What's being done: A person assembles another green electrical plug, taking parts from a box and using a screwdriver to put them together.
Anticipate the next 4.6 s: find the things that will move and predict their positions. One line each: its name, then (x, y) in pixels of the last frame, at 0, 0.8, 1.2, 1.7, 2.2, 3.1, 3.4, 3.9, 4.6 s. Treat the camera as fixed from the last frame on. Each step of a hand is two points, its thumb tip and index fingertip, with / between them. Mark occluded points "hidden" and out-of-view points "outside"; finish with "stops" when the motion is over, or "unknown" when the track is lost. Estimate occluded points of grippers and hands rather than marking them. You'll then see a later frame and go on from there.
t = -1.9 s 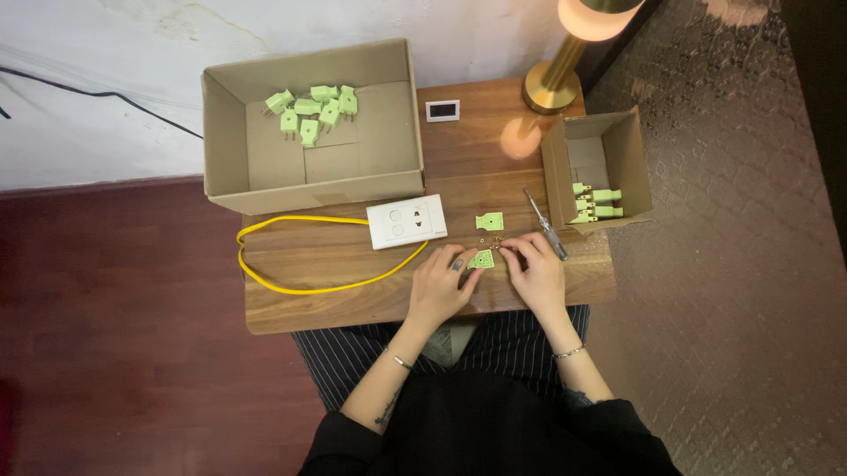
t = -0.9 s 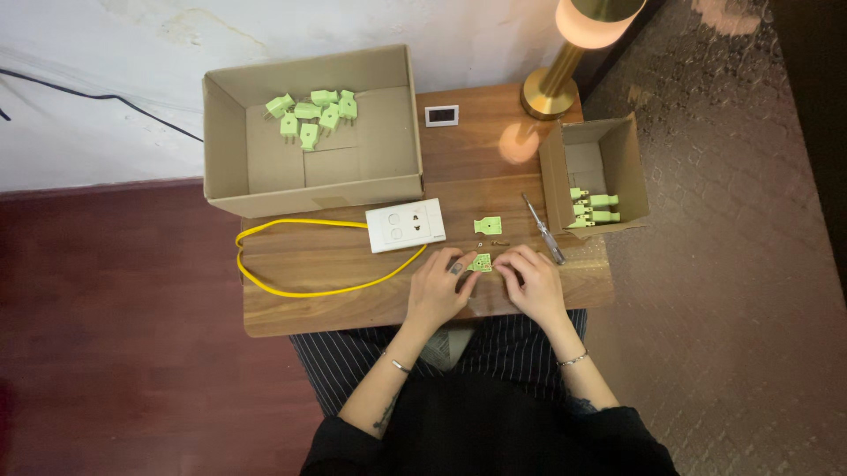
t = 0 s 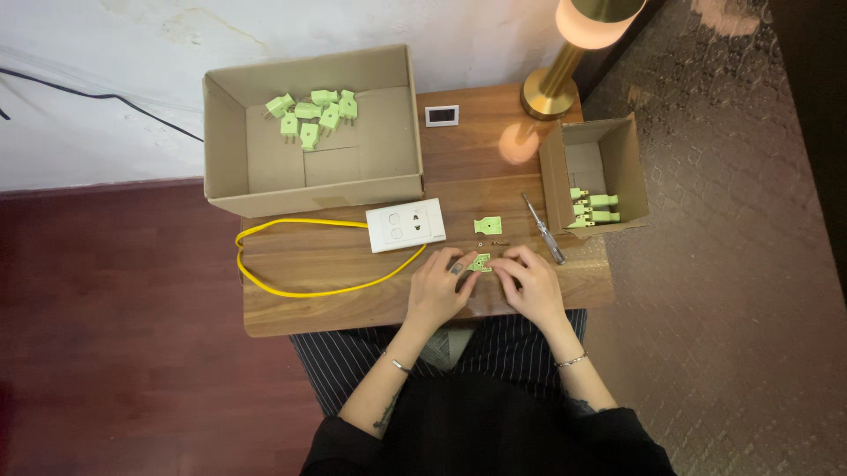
brass plug pin: (499, 243) (498, 245) (494, 256) (494, 258) (493, 260) hidden hidden (495, 260) (497, 260)
right hand: (496, 268)/(492, 266) (509, 247)/(507, 244) (496, 258)/(496, 257) (498, 259)/(497, 257) (494, 264)/(492, 260) (495, 253)/(491, 238) (491, 234)/(487, 212) (501, 238)/(499, 223) (497, 247)/(499, 228)

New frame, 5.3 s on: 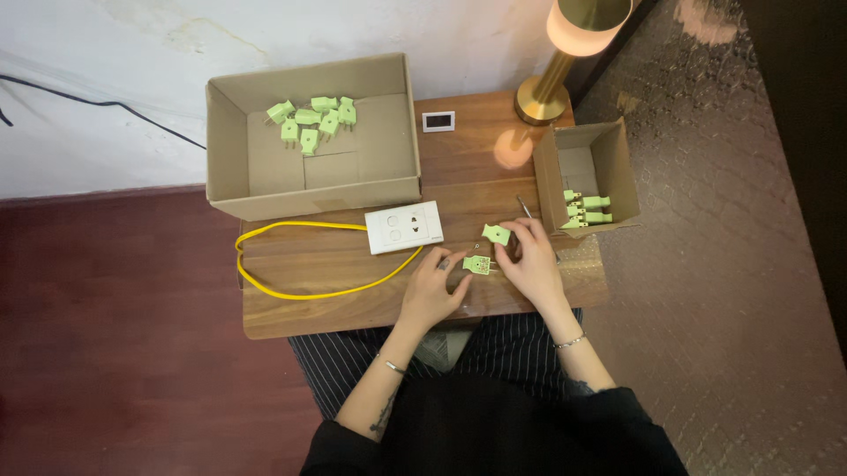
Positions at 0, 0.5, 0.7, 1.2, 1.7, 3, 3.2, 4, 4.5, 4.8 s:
green plug cover shell: (496, 234) (481, 262) stops
left hand: (469, 277)/(465, 256) (466, 277)/(465, 258) (464, 277)/(464, 257) (464, 276)/(464, 258) (464, 276)/(465, 258) (470, 270)/(466, 262) (474, 273)/(469, 266) (465, 271)/(465, 269) (472, 249)/(473, 249) (472, 246)/(473, 245)
right hand: (499, 247)/(502, 226) (485, 276)/(482, 255) (484, 276)/(481, 254) (484, 276)/(481, 257) (483, 277)/(479, 257) (478, 280)/(479, 262) (480, 275)/(482, 264) (481, 275)/(486, 270) stops

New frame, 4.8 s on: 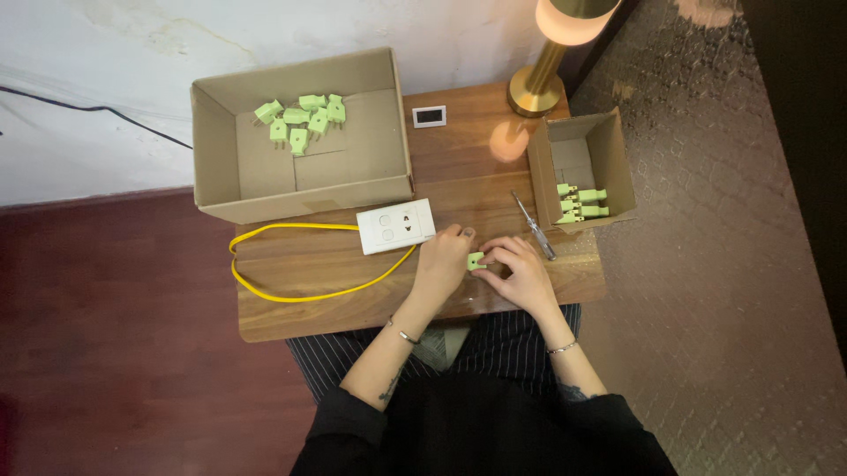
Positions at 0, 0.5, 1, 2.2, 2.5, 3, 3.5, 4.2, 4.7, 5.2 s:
green plug base shell: (475, 260) (477, 261) (478, 261) (475, 261) (474, 260) (475, 261) (471, 260) (441, 257) (445, 255) (452, 252)
green plug cover shell: (475, 263) (477, 262) (477, 262) (475, 263) (474, 262) (475, 263) (471, 262) (441, 254) (445, 254) (454, 251)
left hand: (466, 242)/(468, 242) (472, 239)/(466, 242) (469, 240)/(468, 239) (470, 265)/(461, 263) (467, 270)/(462, 262) (467, 276)/(466, 261) (466, 273)/(469, 263) (432, 252)/(432, 262) (436, 251)/(440, 255) (448, 243)/(444, 254)
right hand: (475, 272)/(481, 266) (475, 272)/(482, 266) (474, 272)/(481, 265) (478, 270)/(474, 254) (477, 272)/(474, 254) (477, 271)/(476, 254) (476, 271)/(474, 252) (471, 245)/(463, 243) (462, 243)/(466, 246) (463, 253)/(459, 250)

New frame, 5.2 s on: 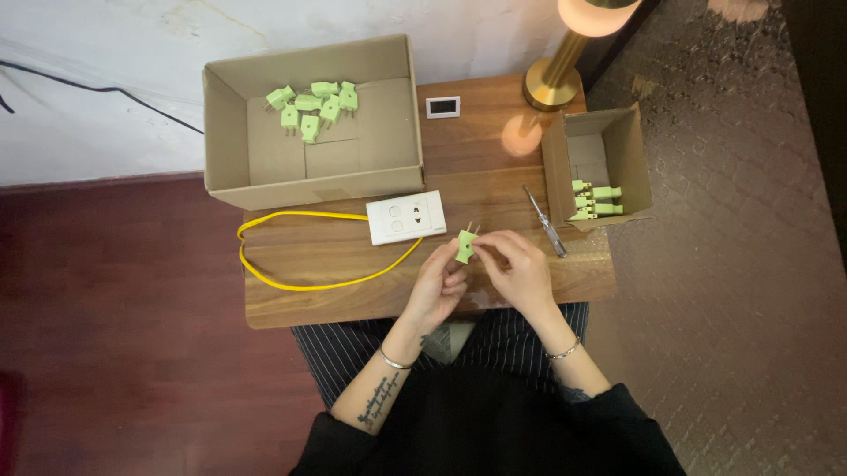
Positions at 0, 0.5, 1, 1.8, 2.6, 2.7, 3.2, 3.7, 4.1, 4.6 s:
green plug base shell: (464, 247) (470, 247) (472, 250) (476, 249) (488, 244) (485, 241) (475, 238) stops
green plug cover shell: (466, 246) (471, 246) (473, 248) (477, 248) (488, 243) (485, 240) (475, 236) stops
clear-handled screwdriver: (545, 222) (545, 222) (545, 222) (545, 222) (545, 222) (545, 222) (532, 237) (520, 266) (517, 262) (513, 262)
left hand: (461, 238)/(456, 249) (463, 243)/(457, 255) (467, 243)/(462, 253) (468, 241)/(464, 251) (484, 254)/(485, 244) (482, 253)/(483, 242) (474, 251)/(473, 237) stops
right hand: (475, 249)/(472, 245) (478, 249)/(475, 250) (481, 252)/(478, 246) (493, 245)/(493, 224) (531, 247)/(533, 245) (548, 243)/(556, 242) (540, 251)/(546, 247) (535, 275)/(531, 268) stops

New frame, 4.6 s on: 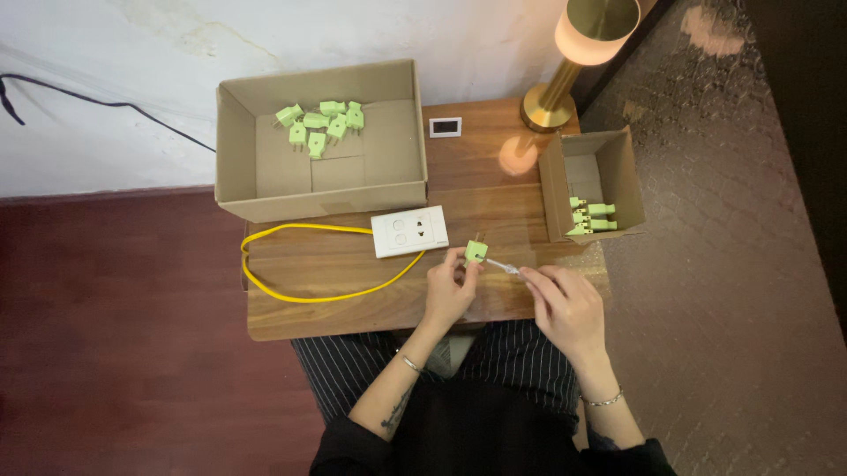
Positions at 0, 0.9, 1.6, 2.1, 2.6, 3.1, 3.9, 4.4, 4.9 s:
right hand: (530, 282)/(524, 275) (516, 277)/(525, 267) (518, 271)/(525, 270) (519, 279)/(523, 272) stops

